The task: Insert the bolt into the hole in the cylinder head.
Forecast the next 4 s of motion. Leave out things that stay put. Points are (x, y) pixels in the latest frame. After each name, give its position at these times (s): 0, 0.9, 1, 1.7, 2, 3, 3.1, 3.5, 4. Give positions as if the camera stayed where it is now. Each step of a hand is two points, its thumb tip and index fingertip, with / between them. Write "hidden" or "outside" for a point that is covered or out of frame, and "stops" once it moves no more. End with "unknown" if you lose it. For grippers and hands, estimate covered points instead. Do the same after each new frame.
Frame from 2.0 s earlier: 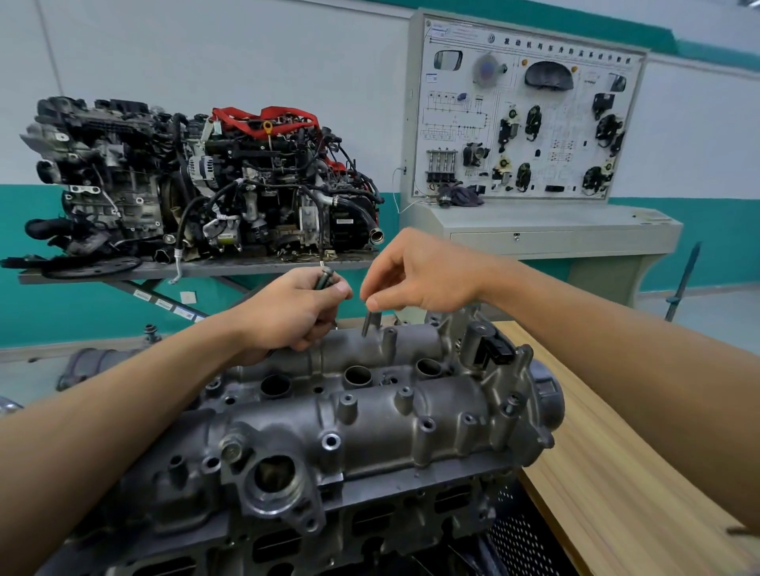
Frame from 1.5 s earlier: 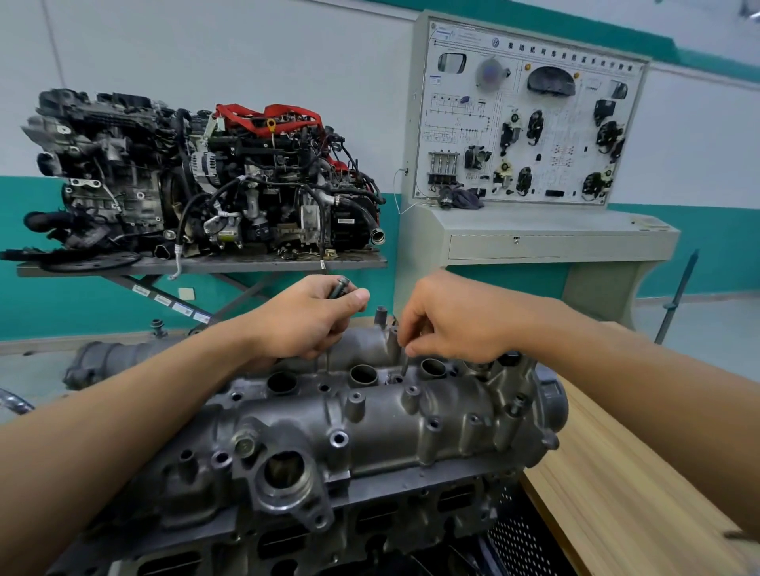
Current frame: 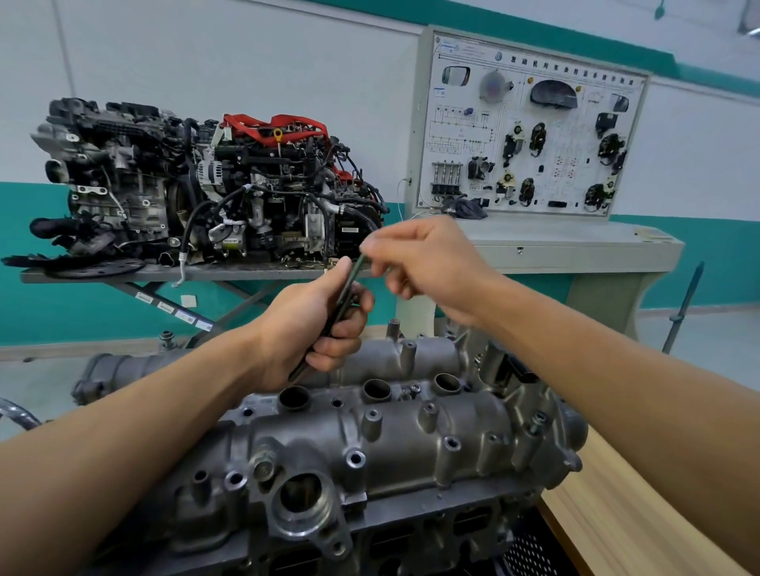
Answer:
bunch of long bolts: (323, 333) (332, 324) (333, 323) (334, 324) (335, 323) (347, 308) (345, 309) (343, 326) (390, 344)
long steel bolt: (354, 273) (401, 310) (402, 310) hidden hidden hidden hidden hidden hidden
left hand: (351, 256)/(368, 307) (357, 282)/(356, 318) (357, 283)/(356, 318) (361, 284)/(358, 319) (362, 283)/(359, 319) (375, 295)/(355, 324) (376, 293)/(352, 325) (372, 268)/(371, 316) (433, 283)/(440, 326)
right hand: (361, 249)/(359, 260) (409, 292)/(413, 301) (410, 290)/(415, 297) (432, 315)/(400, 328) (416, 323)/(385, 318) (435, 304)/(388, 303) (430, 319)/(383, 324) (393, 284)/(374, 288) (452, 284)/(457, 296)

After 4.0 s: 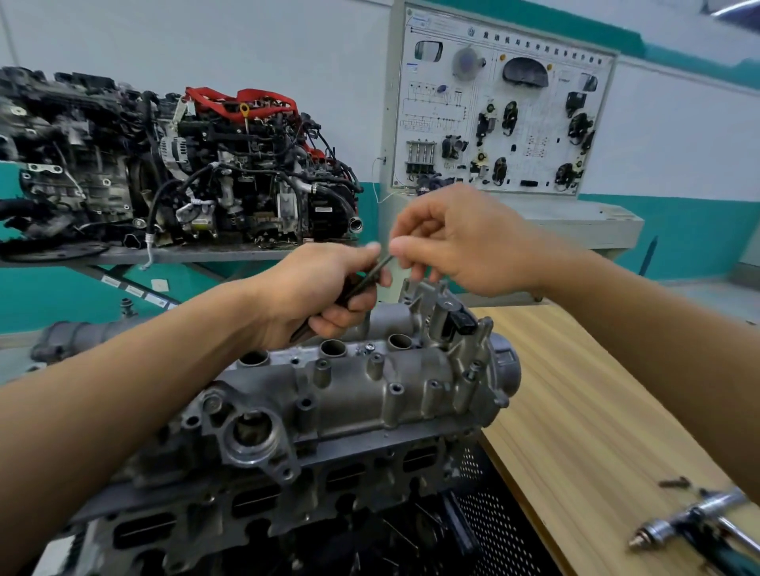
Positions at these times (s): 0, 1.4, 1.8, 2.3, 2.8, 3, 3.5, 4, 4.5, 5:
bunch of long bolts: (338, 302) (266, 359) (266, 362) (266, 361) (295, 323) (285, 342) (258, 339) (259, 348) stops
long steel bolt: (375, 270) (405, 373) (391, 386) (389, 383) (394, 390) stops
long steel bolt: hidden hidden hidden hidden hidden (313, 325) (313, 360) (308, 372) (293, 396) (296, 391)
left hand: (378, 245)/(384, 283) (345, 297)/(337, 317) (349, 303)/(334, 320) (349, 306)/(327, 312) (341, 256)/(341, 306) (339, 240)/(358, 312) (281, 217)/(316, 270) (288, 224)/(315, 275) (287, 226)/(312, 280) (280, 223)/(307, 276)
right hand: (393, 244)/(398, 255) (405, 340)/(401, 339) (381, 378)/(390, 376) (380, 378)/(413, 383) (348, 332)/(423, 355) (322, 302)/(337, 317) (317, 318)/(329, 333) (308, 332)/(320, 342) (265, 356)/(324, 376) (287, 387)/(321, 383)

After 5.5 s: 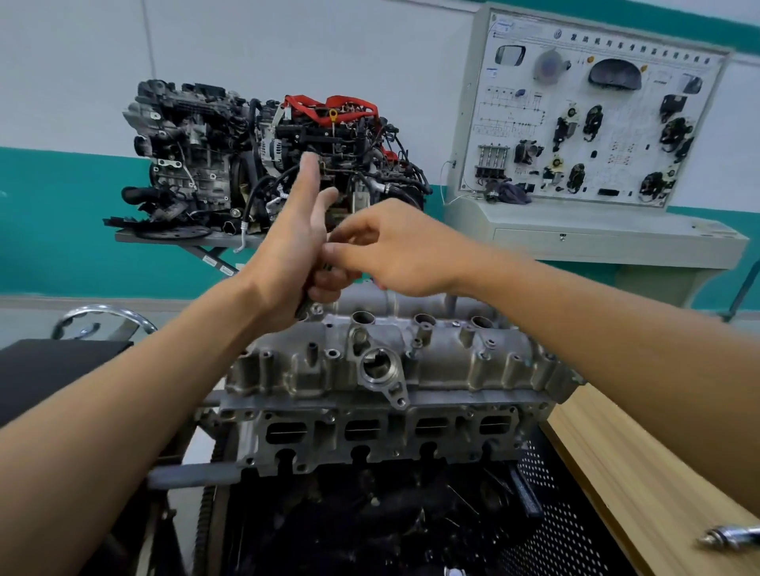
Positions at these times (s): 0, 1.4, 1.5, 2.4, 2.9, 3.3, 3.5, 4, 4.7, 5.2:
long steel bolt: (311, 295) (236, 341) hidden hidden hidden hidden hidden hidden hidden (244, 341)
short dark bolt: (759, 503) (759, 503) (759, 503) (759, 503) (759, 503) (759, 503) (759, 503) outside (528, 389) (321, 288)
short dark bolt: hidden hidden hidden hidden hidden hidden hidden hidden (663, 225) (393, 283)
left hand: (307, 159)/(346, 191) (217, 213)/(267, 276) (215, 214)/(262, 272) (347, 216)/(350, 258) outside (756, 510)/outside outside outside (631, 238)/(638, 239) (352, 269)/(352, 268)
right hand: (320, 245)/(335, 265) (226, 342)/(254, 338) (211, 331)/(267, 342) (430, 276)/(397, 302) outside outside outside outside (668, 207)/(671, 197) (383, 275)/(376, 265)

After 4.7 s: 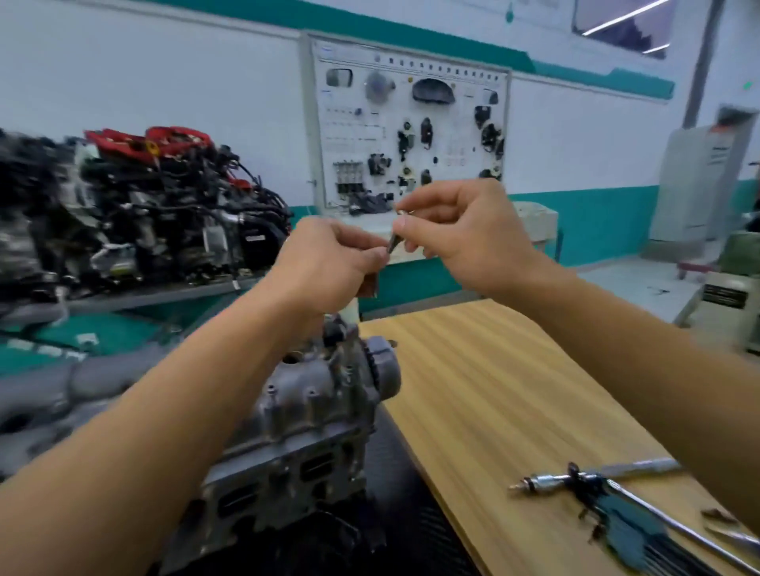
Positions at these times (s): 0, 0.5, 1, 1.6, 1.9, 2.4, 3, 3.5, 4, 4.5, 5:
short dark bolt: (327, 411) (22, 382) (81, 415) (99, 416) (94, 406) (94, 406) (94, 406) (94, 406) (94, 406) hidden hidden
short dark bolt: (394, 240) (154, 351) (192, 383) (182, 389) (182, 389) hidden hidden hidden hidden hidden hidden
left hand: (386, 253)/(391, 254) (93, 346)/(97, 344) (73, 409)/(84, 404) (112, 408)/(116, 393) (93, 383)/(112, 357) outside outside (3, 425)/outside outside (136, 398)/(89, 399) (163, 376)/(135, 374)
right hand: (395, 222)/(396, 213) (143, 343)/(134, 332) (191, 385)/(190, 379) (173, 358)/(186, 368) (163, 348)/(166, 354) outside (54, 390)/(72, 401) (82, 415)/(112, 411) (67, 414)/(113, 405) (191, 389)/(193, 382) (183, 390)/(203, 381)

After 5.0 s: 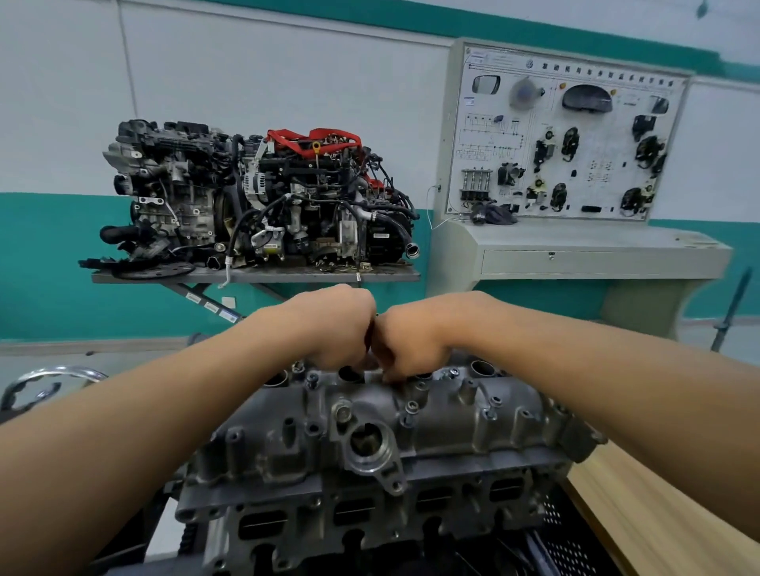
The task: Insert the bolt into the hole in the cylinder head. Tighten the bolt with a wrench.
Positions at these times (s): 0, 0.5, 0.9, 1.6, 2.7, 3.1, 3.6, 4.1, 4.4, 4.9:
chrome extension bar: hidden hidden outside outside outside outside outside outside outside (412, 201)
small bit socket: hidden hidden hidden hidden outside outside outside outside (666, 388) (347, 331)
left hand: (365, 358)/(348, 352) (367, 334)/(368, 342) (727, 428)/(694, 418) outside outside outside outside outside (674, 365)/(718, 405) (375, 290)/(367, 328)
right hand: (377, 375)/(395, 370) (368, 348)/(400, 354) (750, 374)/(743, 443) outside outside outside outside outside outside (381, 160)/(403, 210)

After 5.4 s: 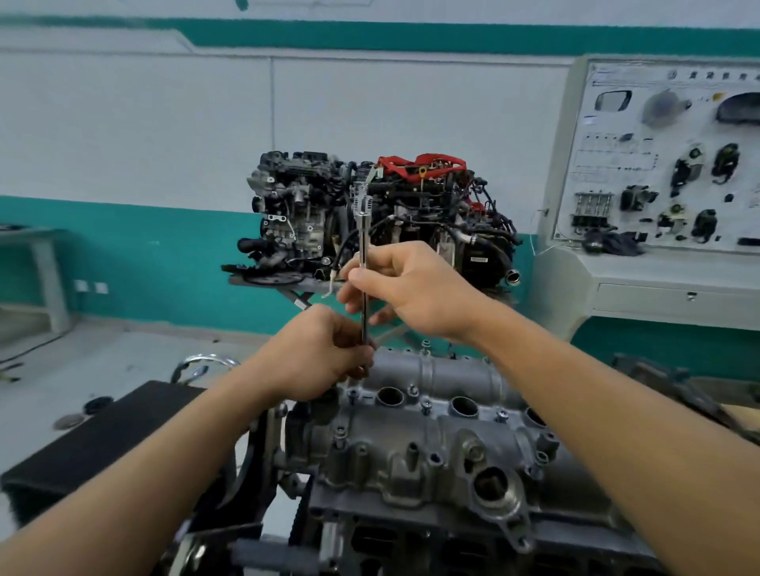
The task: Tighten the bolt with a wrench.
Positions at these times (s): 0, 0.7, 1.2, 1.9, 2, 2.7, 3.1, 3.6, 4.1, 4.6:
chrome extension bar: (363, 276) (362, 300) (362, 294) (371, 294) (357, 290) (363, 292) (363, 293) (359, 294) (390, 271) (436, 293)
small bit socket: (359, 378) (355, 394) (355, 384) (355, 383) (355, 382) (353, 384) (353, 384) (353, 385) (379, 366) (425, 381)
left hand: (368, 350)/(367, 358) (363, 363)/(364, 377) (371, 322)/(383, 339) (378, 321)/(380, 330) (365, 320)/(376, 334) (372, 332)/(379, 338) (376, 330)/(375, 339) (370, 335)/(379, 338) (404, 310)/(408, 314) (448, 337)/(441, 343)
right hand: (353, 272)/(347, 285) (359, 283)/(347, 297) (364, 272)/(349, 283) (349, 280)/(379, 286) (355, 272)/(354, 277) (347, 284)/(368, 286) (347, 280)/(362, 297) (358, 280)/(351, 301) (385, 252)/(381, 277) (433, 269)/(426, 292)

